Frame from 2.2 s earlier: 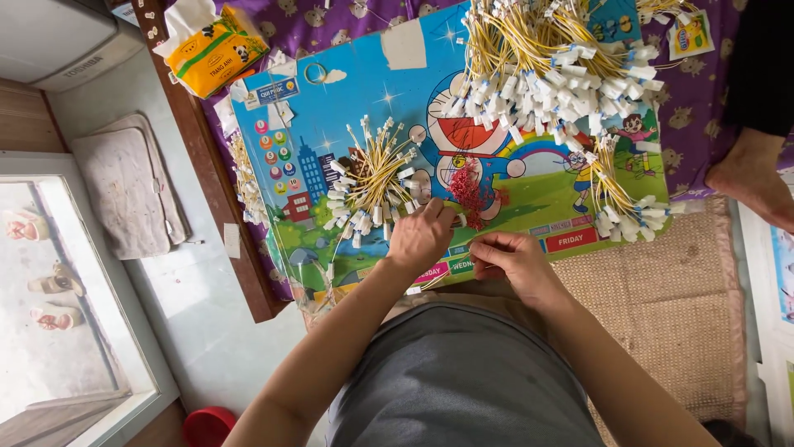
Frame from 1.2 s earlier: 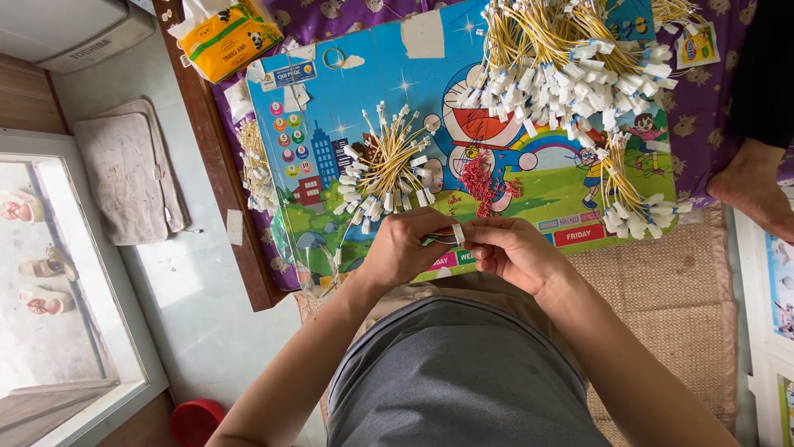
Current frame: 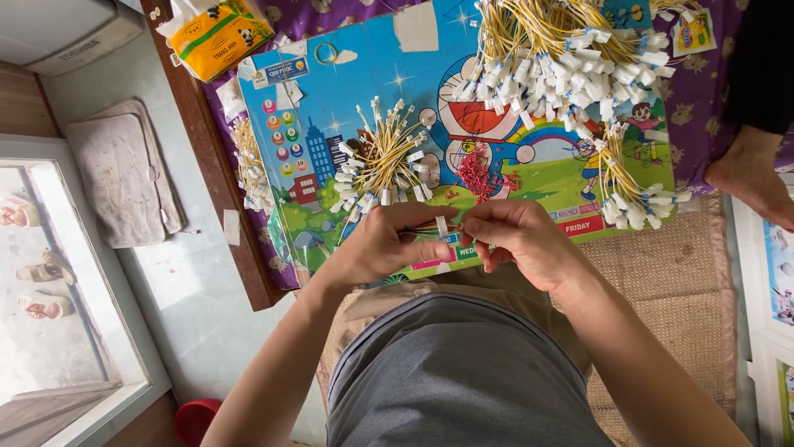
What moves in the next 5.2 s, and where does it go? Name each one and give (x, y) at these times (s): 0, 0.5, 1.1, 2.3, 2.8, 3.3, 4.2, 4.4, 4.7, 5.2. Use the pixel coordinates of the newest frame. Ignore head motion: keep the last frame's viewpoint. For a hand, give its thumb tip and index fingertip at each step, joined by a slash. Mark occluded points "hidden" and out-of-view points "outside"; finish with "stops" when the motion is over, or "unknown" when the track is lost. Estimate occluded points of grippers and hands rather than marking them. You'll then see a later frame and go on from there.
white connector with multicolored wires: (434, 227) (450, 226) hidden (452, 202) (453, 204) (445, 210) (435, 213) (434, 210) (440, 212) (436, 228)
left hand: (451, 248)/(459, 214) (455, 225)/(458, 210) (336, 238)/(335, 246) (447, 209)/(450, 202) (456, 212)/(455, 207) (458, 217)/(455, 207) (443, 219)/(445, 213) (445, 216)/(450, 209) (459, 216)/(460, 208) (447, 226)/(453, 216)
right hand: (466, 225)/(458, 227) (455, 218)/(446, 220) (473, 206)/(466, 207) (472, 225)/(469, 221) (465, 212)/(457, 213) (466, 216)/(459, 214) (461, 221)/(456, 221) (465, 223)/(462, 215) (467, 217)/(460, 215) (464, 221)/(466, 199)

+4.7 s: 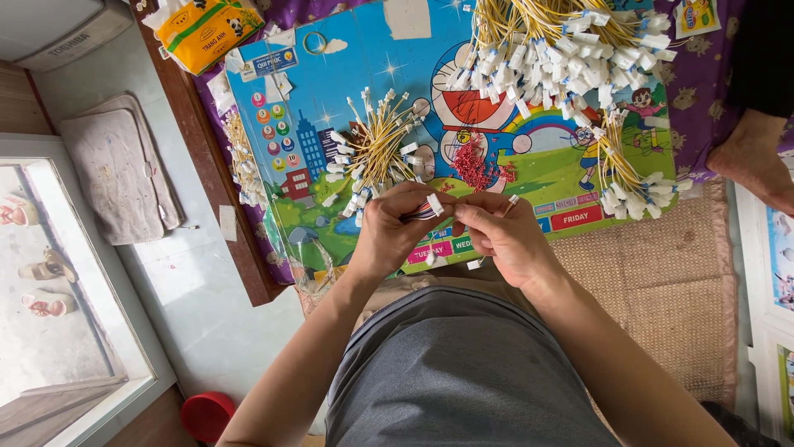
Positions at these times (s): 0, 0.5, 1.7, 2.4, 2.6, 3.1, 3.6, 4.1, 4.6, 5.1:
white connector with multicolored wires: (429, 207) (426, 224) (441, 228) hidden hidden hidden (452, 197) (440, 207) (439, 223) (451, 219)
small bunch of yellow wires with white plugs: (500, 227) (499, 226) (499, 221) (497, 208) (500, 223) (505, 237) (494, 239) (501, 237) (499, 233) (500, 225)
left hand: (449, 212)/(450, 203) (436, 222)/(443, 212) (455, 230)/(458, 210) (388, 160)/(390, 153) (415, 193)/(417, 189) (430, 194)/(439, 194) (458, 204)/(456, 200) (450, 215)/(452, 203) (439, 221)/(451, 208) (456, 220)/(465, 201)
right hand: (458, 212)/(452, 209) (455, 216)/(457, 193) (448, 212)/(439, 224) (512, 151)/(499, 174) (470, 174)/(463, 182) (471, 219)/(473, 215) (467, 205)/(461, 202) (471, 211)/(464, 204) (459, 213)/(453, 214) (461, 211)/(453, 210)

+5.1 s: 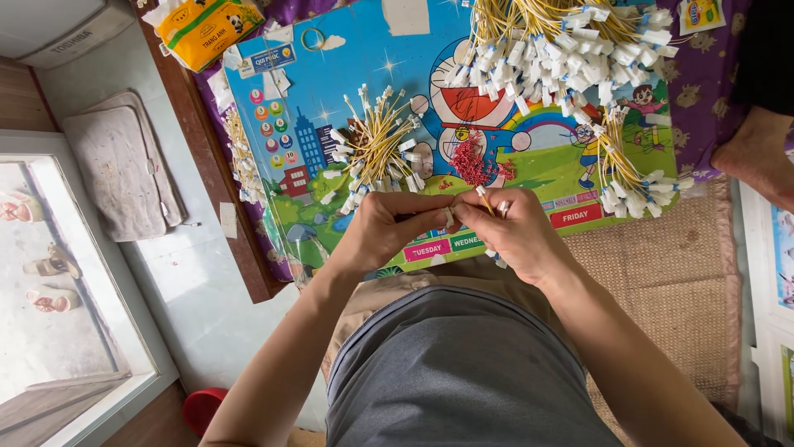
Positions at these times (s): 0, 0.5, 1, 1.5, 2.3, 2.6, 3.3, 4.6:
white connector with multicolored wires: (445, 217) (366, 146) hidden hidden (436, 193) (434, 195) (443, 208) (445, 173)
left hand: (450, 218)/(460, 199) (385, 147)/(376, 137) (397, 189)/(400, 190) (419, 172)/(423, 174) (437, 200)/(443, 189) (437, 205)/(440, 197) (450, 212)/(457, 191) (432, 178)/(438, 175)
right hand: (457, 209)/(449, 208) (473, 188)/(478, 203) (458, 177)/(450, 176) (459, 208)/(456, 205) (452, 196)/(448, 194) (455, 194)/(451, 199) (457, 201)/(453, 206) (467, 208)/(470, 212)

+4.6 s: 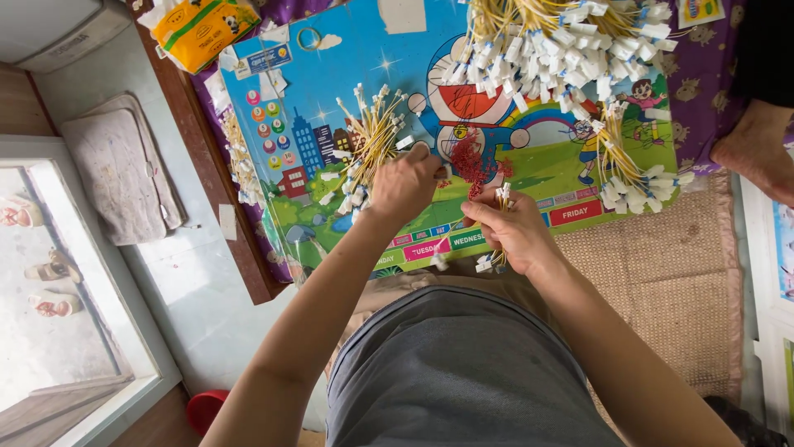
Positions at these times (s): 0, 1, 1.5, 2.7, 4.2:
white connector with multicolored wires: (442, 171) (444, 189) (433, 192) (354, 158) (442, 185)
small bunch of yellow wires with white plugs: (500, 228) (478, 245) (482, 235) (503, 202) (476, 228)
left hand: (429, 177)/(435, 173) (450, 197)/(453, 186) (453, 203)/(453, 189) (361, 157)/(360, 154) (445, 191)/(446, 186)
right hand: (464, 206)/(466, 211) (468, 171)/(458, 194) (464, 178)/(456, 192) (494, 160)/(470, 161) (456, 191)/(454, 190)

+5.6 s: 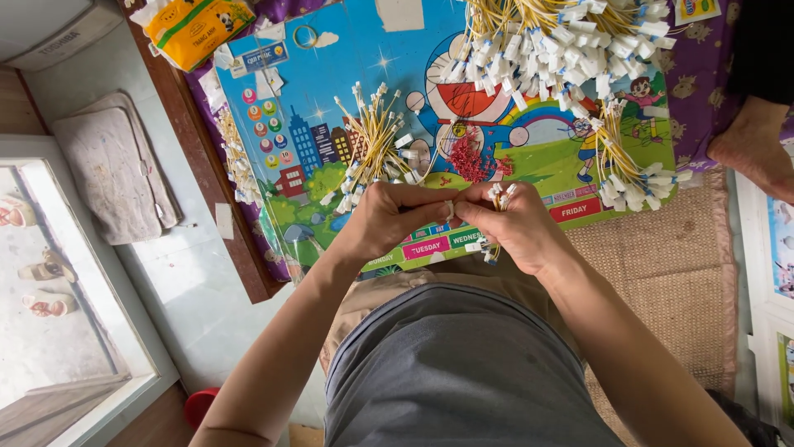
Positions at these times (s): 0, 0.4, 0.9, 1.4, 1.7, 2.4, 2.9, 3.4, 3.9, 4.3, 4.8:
white connector with multicolored wires: (447, 209) (427, 162) (419, 187) (435, 216) (450, 177) (453, 192) (438, 205) (447, 216) (458, 214) (371, 157) (405, 199)
small bunch of yellow wires with white plugs: (495, 223) (522, 212) (509, 207) (510, 230) (509, 238) (495, 236) (500, 237) (503, 239) (503, 232) (501, 223) (492, 211)
left hand: (451, 210)/(460, 191) (455, 165)/(432, 166) (425, 196)/(417, 196) (445, 224)/(434, 226) (434, 179)/(442, 177) (457, 200)/(454, 197) (446, 215)/(448, 207) (461, 224)/(469, 207) (460, 215)/(463, 202) (377, 162)/(368, 161) (404, 208)/(407, 199)
right hand: (455, 208)/(447, 207) (496, 181)/(506, 191) (510, 152)/(487, 169) (476, 200)/(474, 196) (475, 210)/(470, 205) (467, 201)/(462, 198) (466, 208)/(463, 206) (469, 212)/(464, 215) (468, 207)/(462, 212) (507, 167)/(492, 194) (456, 179)/(454, 172)

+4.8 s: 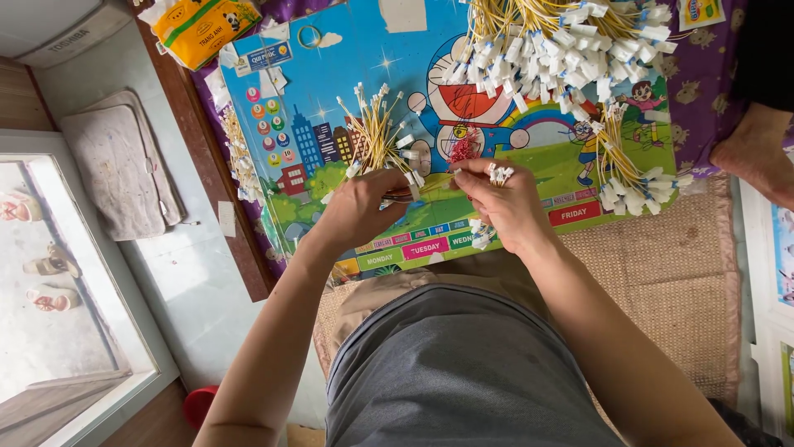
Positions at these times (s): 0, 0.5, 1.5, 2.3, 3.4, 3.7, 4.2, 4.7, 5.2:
white connector with multicolored wires: (403, 195) (450, 165) (452, 187) (447, 202) (452, 178) (431, 179) (442, 196) (434, 205) (439, 215)
small bunch of yellow wires with white plugs: (490, 207) (499, 228) (489, 234) (498, 228) (466, 211) (479, 221) (487, 230) (489, 240) (486, 248)
left hand: (403, 203)/(405, 194) (446, 172)/(443, 167) (454, 195)/(458, 182) (448, 201)/(460, 186) (442, 182)/(443, 181) (442, 182)/(439, 184) (451, 201)/(453, 193) (443, 220)/(447, 207) (445, 217)/(453, 205)
right hand: (455, 174)/(453, 169) (469, 195)/(472, 195) (474, 187)/(465, 193) (468, 198)/(462, 200) (456, 208)/(454, 198) (453, 206)/(457, 205) (460, 203)/(456, 199) (465, 207)/(458, 205) (460, 208)/(456, 212)

